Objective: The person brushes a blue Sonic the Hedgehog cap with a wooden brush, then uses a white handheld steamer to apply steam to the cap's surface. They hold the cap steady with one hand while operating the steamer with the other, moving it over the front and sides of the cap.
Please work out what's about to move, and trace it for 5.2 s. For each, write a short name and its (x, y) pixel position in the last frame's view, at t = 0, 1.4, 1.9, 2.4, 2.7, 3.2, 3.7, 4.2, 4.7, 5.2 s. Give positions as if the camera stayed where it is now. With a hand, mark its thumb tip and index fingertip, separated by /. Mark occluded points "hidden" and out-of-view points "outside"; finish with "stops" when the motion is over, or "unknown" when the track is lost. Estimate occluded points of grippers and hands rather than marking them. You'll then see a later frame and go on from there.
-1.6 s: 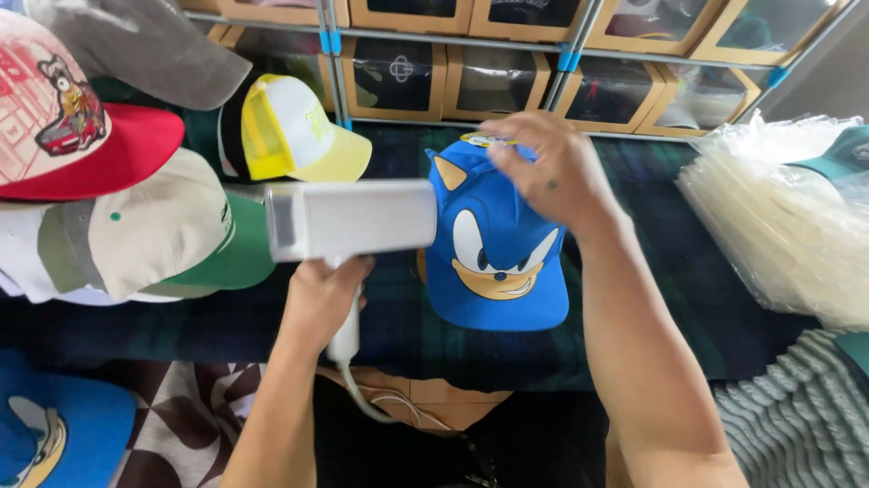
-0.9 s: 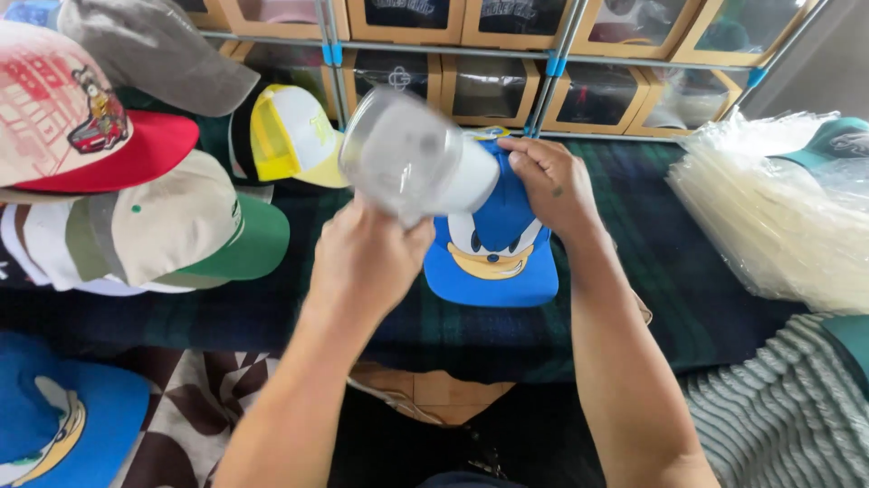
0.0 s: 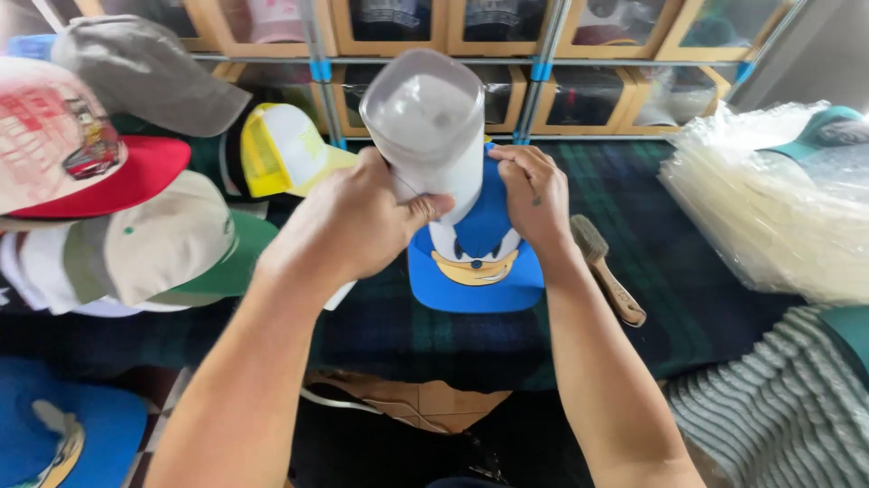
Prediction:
white handheld steamer: (428, 138) (397, 281) (401, 245) (459, 104) (382, 249) (366, 116) (330, 249) (550, 294) (579, 205) (559, 160)
left hand: (448, 200)/(406, 173) (459, 287)/(410, 299) (443, 280)/(398, 303) (478, 164)/(421, 148) (458, 254)/(402, 245) (396, 153)/(357, 168) (341, 260)/(342, 293) (558, 391)/(541, 300) (427, 284)/(423, 262) (444, 296)/(444, 274)
right hand: (508, 162)/(491, 153) (514, 163)/(495, 151) (512, 165)/(492, 155) (510, 165)/(495, 159) (513, 166)/(492, 154) (511, 166)/(491, 151) (511, 166)/(496, 148) (512, 349)/(524, 332) (579, 276)/(589, 246) (569, 226)/(580, 193)

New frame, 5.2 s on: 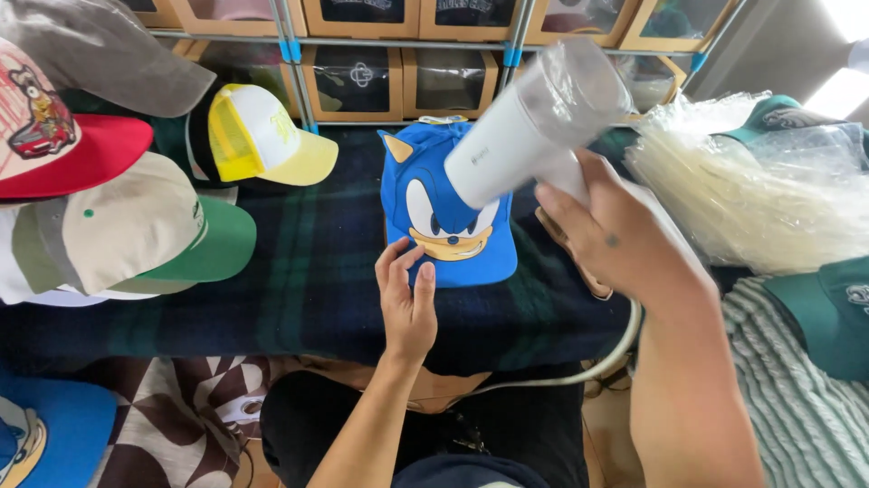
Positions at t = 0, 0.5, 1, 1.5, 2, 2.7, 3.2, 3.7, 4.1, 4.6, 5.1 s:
white handheld steamer: (532, 129) (521, 98) (553, 251) (455, 273) (486, 268) (554, 211) (543, 158) (569, 209) (548, 228) (369, 211) (498, 215)
left hand: (426, 268)/(425, 249) (429, 273)/(425, 249) (422, 271)/(398, 246) (416, 283)/(398, 250) (420, 275)/(399, 247) (423, 275)/(399, 248) (420, 275)/(397, 248) (419, 272)/(394, 244) (404, 272)/(384, 248) (352, 280)/(397, 244) (355, 279)/(397, 244)
right hand: (542, 190)/(552, 162) (533, 144)/(541, 124) (544, 271)/(557, 281) (508, 304)/(496, 263) (535, 300)/(530, 259) (565, 264)/(580, 263) (539, 219)/(560, 217) (569, 260)/(581, 274) (570, 277)/(568, 245) (410, 243)/(436, 221) (537, 260)/(534, 252)

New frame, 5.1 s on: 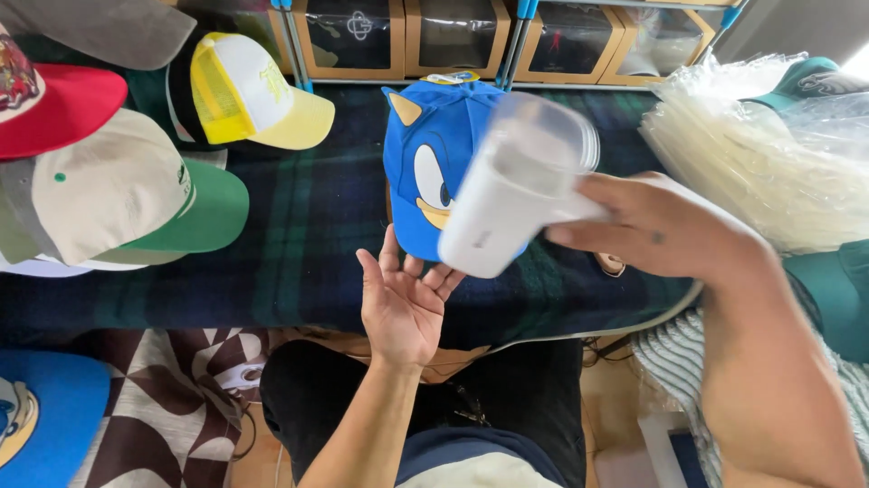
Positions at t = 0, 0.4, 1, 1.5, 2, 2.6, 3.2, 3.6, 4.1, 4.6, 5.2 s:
white handheld steamer: (516, 187) (582, 191) (366, 176) (597, 179) (368, 181) (611, 213) (570, 130) (609, 78) (592, 134) (578, 131) (597, 134)
left hand: (359, 254)/(402, 216) (361, 248)/(403, 211) (341, 264)/(398, 220) (351, 253)/(400, 210) (339, 264)/(397, 221) (381, 141)/(390, 122) (432, 84)/(435, 73) (430, 86)/(439, 84) (430, 91)/(443, 86) (461, 75)/(439, 80) (525, 126)/(527, 102)
right hand: (558, 238)/(554, 228) (615, 237)/(621, 241) (421, 222)/(427, 181) (625, 220)/(624, 197) (418, 228)/(414, 183) (597, 263)/(594, 293) (556, 189)/(588, 208) (615, 123)/(602, 132) (598, 159)/(581, 172) (590, 154)/(572, 174) (608, 169)/(593, 177)

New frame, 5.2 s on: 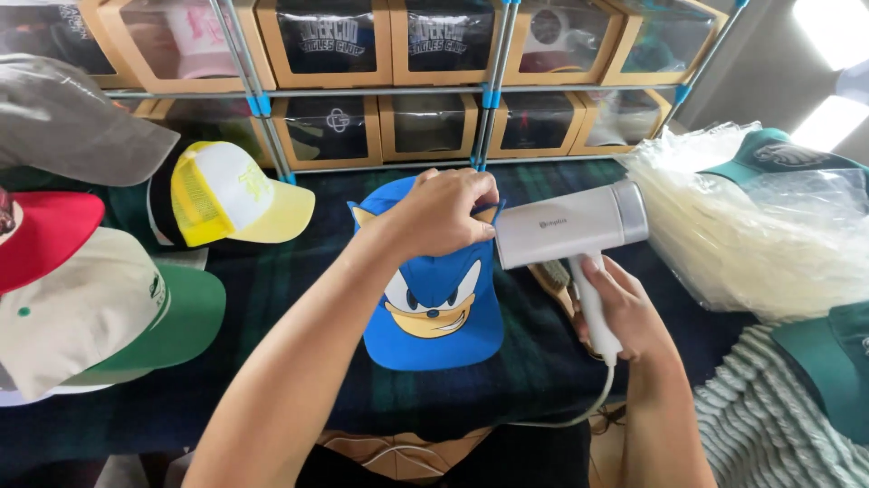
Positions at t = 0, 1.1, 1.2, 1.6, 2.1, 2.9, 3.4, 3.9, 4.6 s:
white handheld steamer: (570, 226) (516, 138) (524, 142) (510, 137) (517, 135) (545, 162) (582, 193) (493, 118) (457, 108)
left hand: (495, 230)/(495, 205) (466, 243)/(395, 206) (466, 243)/(390, 205) (470, 240)/(392, 196) (466, 242)/(397, 196) (463, 240)/(398, 194) (457, 243)/(398, 195) stops
right hand: (585, 262)/(572, 267) (538, 175)/(546, 180) (555, 180)/(563, 183) (543, 170)/(554, 143) (543, 176)/(551, 180) (573, 199)/(566, 180) (613, 235)/(604, 220) (526, 142)/(536, 135) (479, 110)/(497, 106)

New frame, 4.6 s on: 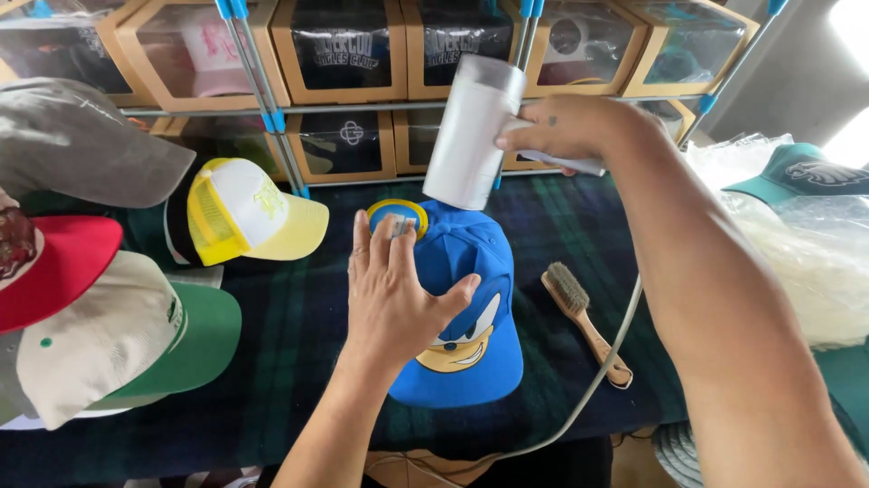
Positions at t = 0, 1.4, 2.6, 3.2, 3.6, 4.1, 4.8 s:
white handheld steamer: (472, 133) (570, 194) (539, 200) (523, 159) (495, 166) (522, 153) (472, 139)
left hand: (472, 278)/(409, 224) (476, 278)/(414, 229) (476, 281)/(419, 230) (478, 280)/(415, 228) (475, 281)/(413, 226) (476, 283)/(415, 228) (474, 276)/(421, 238)
right hand: (496, 137)/(514, 128) (584, 237)/(595, 219) (559, 221)/(557, 232) (547, 198)/(563, 169) (521, 177)/(537, 189) (553, 179)/(557, 170) (504, 163)/(525, 143)

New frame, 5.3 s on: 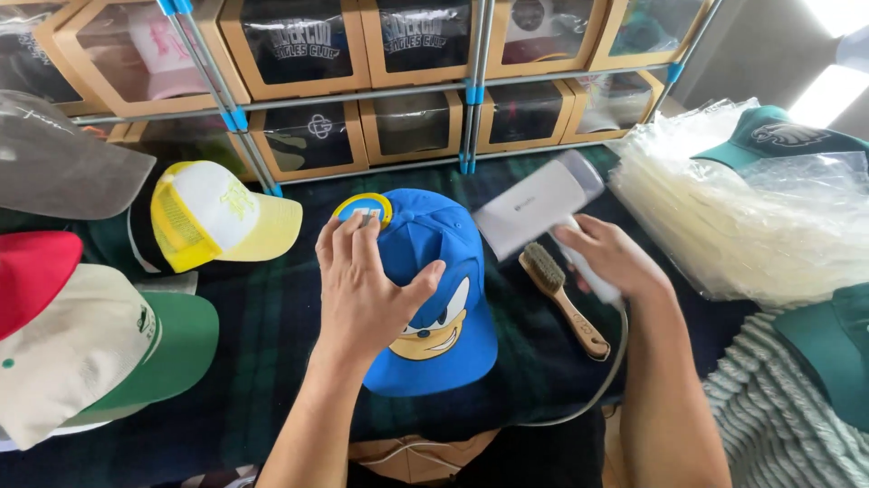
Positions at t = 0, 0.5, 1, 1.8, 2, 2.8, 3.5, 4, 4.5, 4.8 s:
white handheld steamer: (539, 206) (486, 138) (584, 278) (534, 176) (535, 223) (113, 186) (353, 128) (412, 116) (414, 114) (368, 120)
left hand: (441, 264)/(379, 217) (445, 266)/(382, 220) (466, 238)/(450, 217) (384, 214)/(384, 214) (385, 213)/(384, 206) (200, 222)/(213, 240) (335, 174)/(322, 161) (380, 160)/(363, 133) (387, 152)/(381, 121) (343, 155)/(339, 130)
right hand: (557, 232)/(555, 232) (515, 175)/(526, 149) (591, 324)/(612, 328) (552, 202)/(551, 204) (546, 241)/(548, 243) (330, 178)/(353, 131) (415, 288)/(408, 263) (422, 283)/(432, 228) (413, 296)/(429, 242) (412, 295)/(426, 243)

